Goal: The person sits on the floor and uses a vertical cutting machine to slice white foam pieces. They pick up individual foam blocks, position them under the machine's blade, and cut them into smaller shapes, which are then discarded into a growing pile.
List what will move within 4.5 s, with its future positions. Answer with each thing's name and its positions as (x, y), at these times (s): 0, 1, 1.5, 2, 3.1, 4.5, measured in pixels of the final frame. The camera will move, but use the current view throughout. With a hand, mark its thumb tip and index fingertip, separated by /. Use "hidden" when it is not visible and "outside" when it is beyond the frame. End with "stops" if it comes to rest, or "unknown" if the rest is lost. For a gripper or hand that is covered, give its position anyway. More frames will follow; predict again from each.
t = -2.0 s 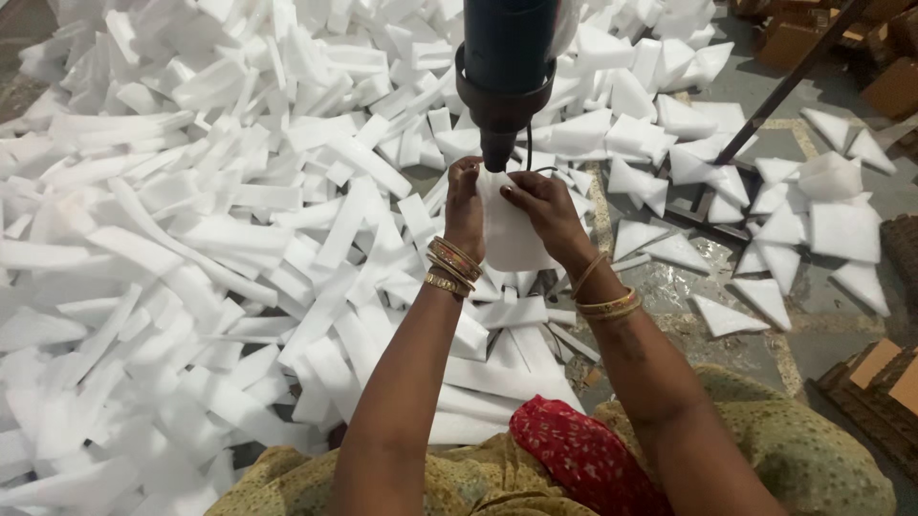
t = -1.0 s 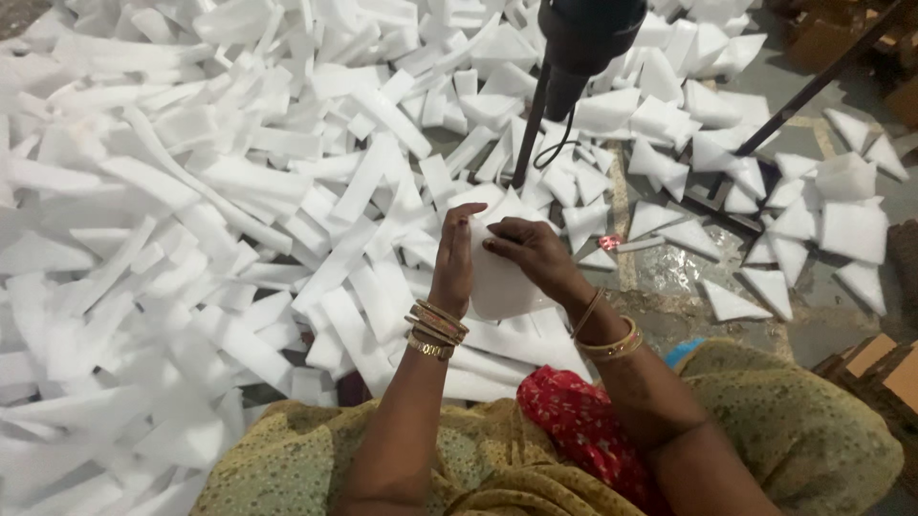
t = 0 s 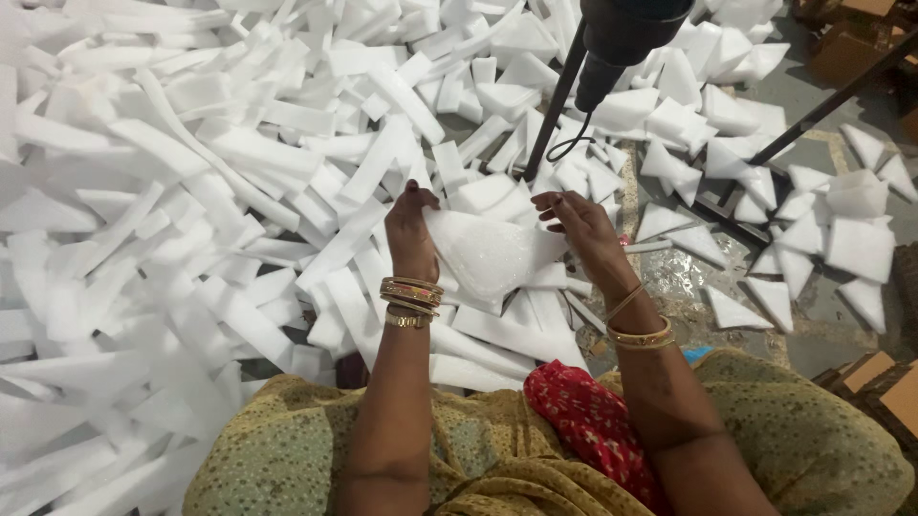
white foam corner cap: (491, 251) (481, 220) (496, 221) (510, 206) (553, 266) hidden
left hand: (409, 186)/(433, 211) (406, 198)/(407, 158) (444, 253)/(445, 171) (469, 274)/(463, 167) (496, 249)/(489, 194) (494, 258)/(489, 222)
right hand: (556, 198)/(535, 204) (535, 232)/(537, 181) (550, 217)/(559, 172) (560, 215)/(567, 175) (587, 228)/(577, 215) unknown

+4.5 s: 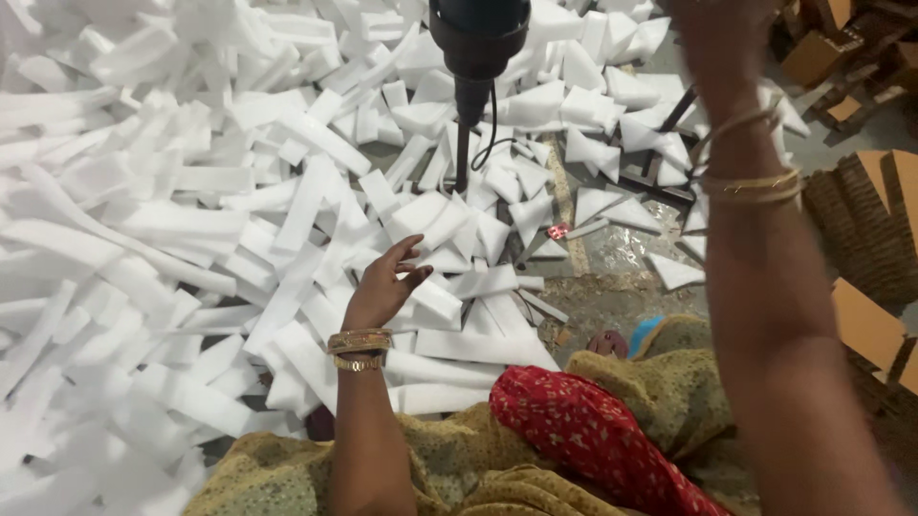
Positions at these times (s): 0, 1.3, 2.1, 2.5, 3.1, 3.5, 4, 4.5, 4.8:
long white foam strip: (480, 347) (480, 347) (474, 316) (424, 291) (380, 299) (384, 301) (397, 311) (427, 324) (443, 321)
white foam triangle: hidden hidden hidden hidden (427, 234) (409, 268) (430, 279) (455, 284) (467, 278)
left hand: (432, 271)/(420, 237) (467, 378)/(463, 336) (481, 339)/(467, 301) (417, 278)/(410, 252) (389, 285)/(362, 272) (398, 308)/(349, 259) (383, 287)/(369, 257) (405, 285)/(390, 253) (417, 275)/(405, 245)

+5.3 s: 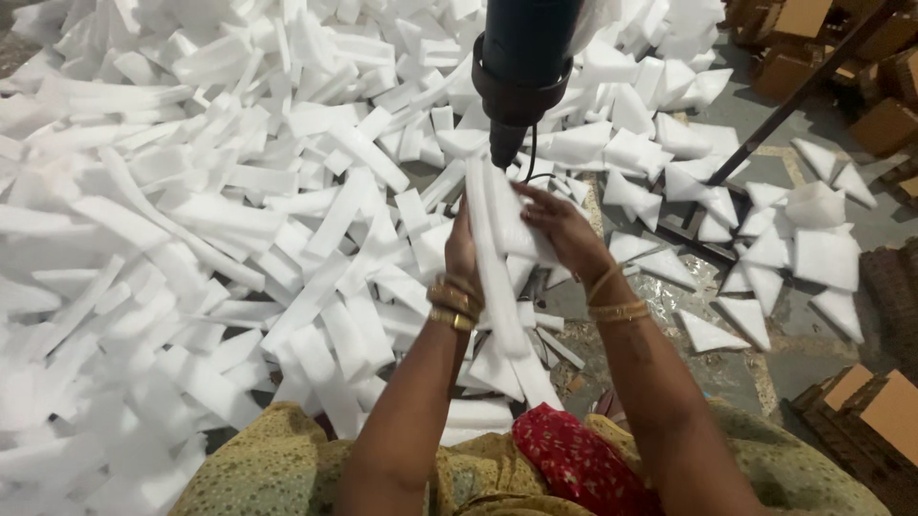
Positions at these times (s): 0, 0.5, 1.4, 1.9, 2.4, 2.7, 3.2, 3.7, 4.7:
long white foam strip: (492, 258) (511, 247) (468, 319) (426, 317) (375, 312) (374, 325) (388, 341) (405, 324) (440, 328)
white foam triangle: (522, 225) (543, 211) (506, 285) (458, 332) (420, 316) (415, 336) (425, 358) (441, 347) (480, 349)
white foam triangle: hidden hidden hidden hidden hidden hidden (480, 257) (431, 278) (462, 292)
left hand: (465, 198)/(490, 183) (488, 177)/(503, 159) (448, 273)/(445, 236) (411, 273)/(431, 265) (368, 281)/(348, 264) (367, 290)/(349, 274) (388, 303)/(373, 285) (400, 286)/(381, 260) (433, 280)/(424, 253)
right hand: (527, 214)/(516, 189) (545, 193)/(531, 164) (501, 275)/(484, 237) (470, 315)/(462, 313) (491, 301)/(480, 288) (480, 309)/(466, 297) (478, 284)/(476, 275) (459, 287)/(442, 255) (481, 291)/(467, 264)

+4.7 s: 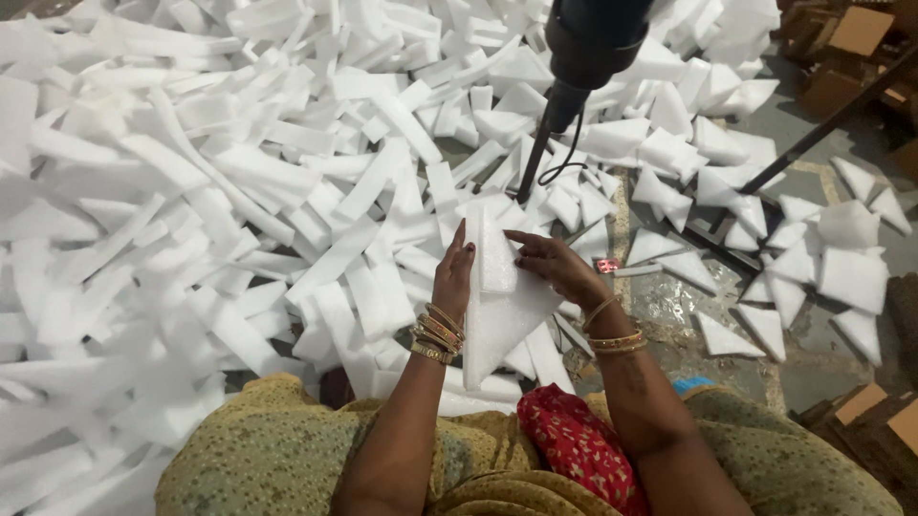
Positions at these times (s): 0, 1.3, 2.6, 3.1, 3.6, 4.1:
long white foam strip: (472, 294) (547, 198) (499, 302) (480, 306) (493, 302) (527, 260)
white foam triangle: (509, 318) (594, 229) (535, 326) (520, 341) (506, 234) (539, 213)
white foam triangle: (498, 261) (573, 173) (528, 268) (509, 271) (458, 275) (484, 247)
left hand: (472, 246)/(464, 220) (540, 133)/(550, 110) (484, 257)/(480, 222) (479, 255)/(501, 237) (477, 261)/(485, 250) (479, 266)/(449, 212)
right hand: (518, 262)/(506, 235) (596, 174)/(587, 132) (529, 261)/(514, 220) (550, 231)/(530, 204) (551, 228)/(529, 203) (581, 205)/(576, 190)

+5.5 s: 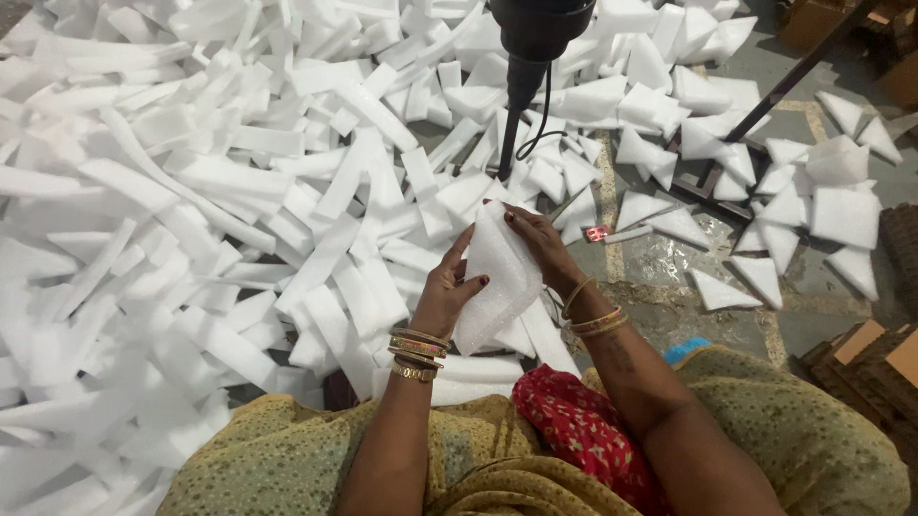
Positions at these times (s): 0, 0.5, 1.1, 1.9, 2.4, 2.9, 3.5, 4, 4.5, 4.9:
long white foam strip: (519, 272) (534, 249) (511, 168) (520, 260) (521, 272) (531, 278) (519, 287) (493, 278) (479, 247) (477, 247)
white foam triangle: (498, 251) (513, 226) (489, 136) (497, 238) (500, 249) (510, 256) (503, 236) (490, 236) (492, 223) (493, 213)
white foam triangle: (483, 294) (497, 270) (471, 184) (487, 286) (488, 303) (499, 306) (494, 299) (477, 279) (475, 256) (473, 238)
left hand: (490, 282)/(473, 227) (498, 261)/(485, 206) (472, 159)/(460, 96) (487, 261)/(475, 201) (494, 273)/(483, 211) (502, 280)/(495, 218) (492, 277)/(496, 224) (463, 258)/(485, 236) (485, 258)/(486, 253) (477, 257)/(469, 244)
right hand: (509, 217)/(491, 209) (523, 194)/(506, 189) (510, 85)/(494, 88) (501, 203)/(480, 182) (507, 205)/(483, 186) (519, 203)/(485, 180) (487, 258)/(494, 171) (468, 267)/(485, 186) (469, 259)/(471, 210) (465, 272)/(476, 205)

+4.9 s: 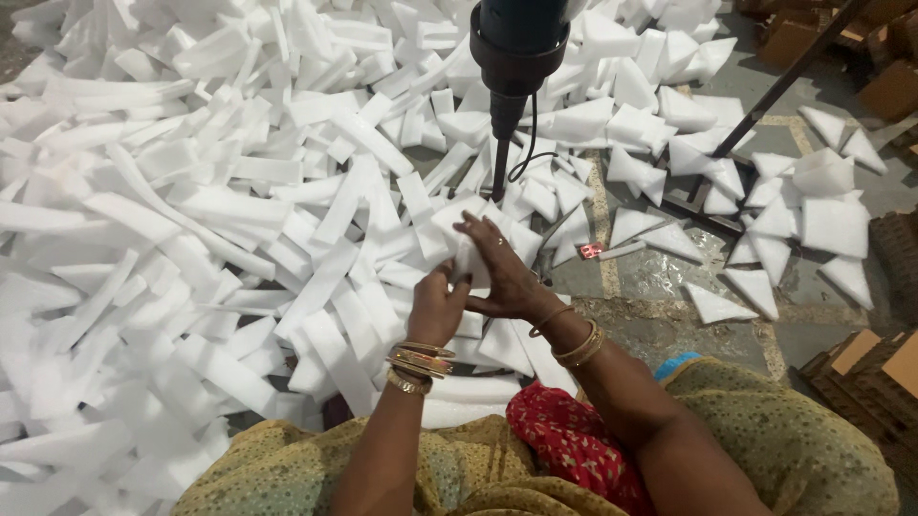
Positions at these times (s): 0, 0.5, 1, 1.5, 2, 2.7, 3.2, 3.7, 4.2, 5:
long white foam strip: (469, 265) (482, 259) (508, 267) (505, 271) (509, 274) (519, 228) (509, 187) (520, 229) (532, 270) (518, 285)
white foam triangle: (484, 232) (485, 221) (485, 258) (484, 267) (486, 271) (491, 234) (478, 194) (491, 225) (504, 265) (492, 281)
white foam triangle: (466, 256) (464, 237) hidden hidden hidden hidden hidden hidden hidden hidden
left hand: (470, 275)/(462, 262) (453, 280)/(445, 233) (459, 275)/(456, 245) (463, 280)/(464, 243) (473, 284)/(470, 243) (478, 252)/(472, 206) (468, 200)/(459, 155) (482, 239)/(473, 194) (498, 281)/(488, 223) (490, 291)/(483, 231)
right hand: (458, 289)/(466, 224) (510, 226)/(502, 209) (520, 217)/(521, 222) (512, 225)/(509, 204) (508, 228)/(497, 208) (517, 181)/(502, 164) (516, 129)/(500, 115) (507, 169)/(494, 149) (511, 210)/(496, 193) (534, 211)/(481, 191)

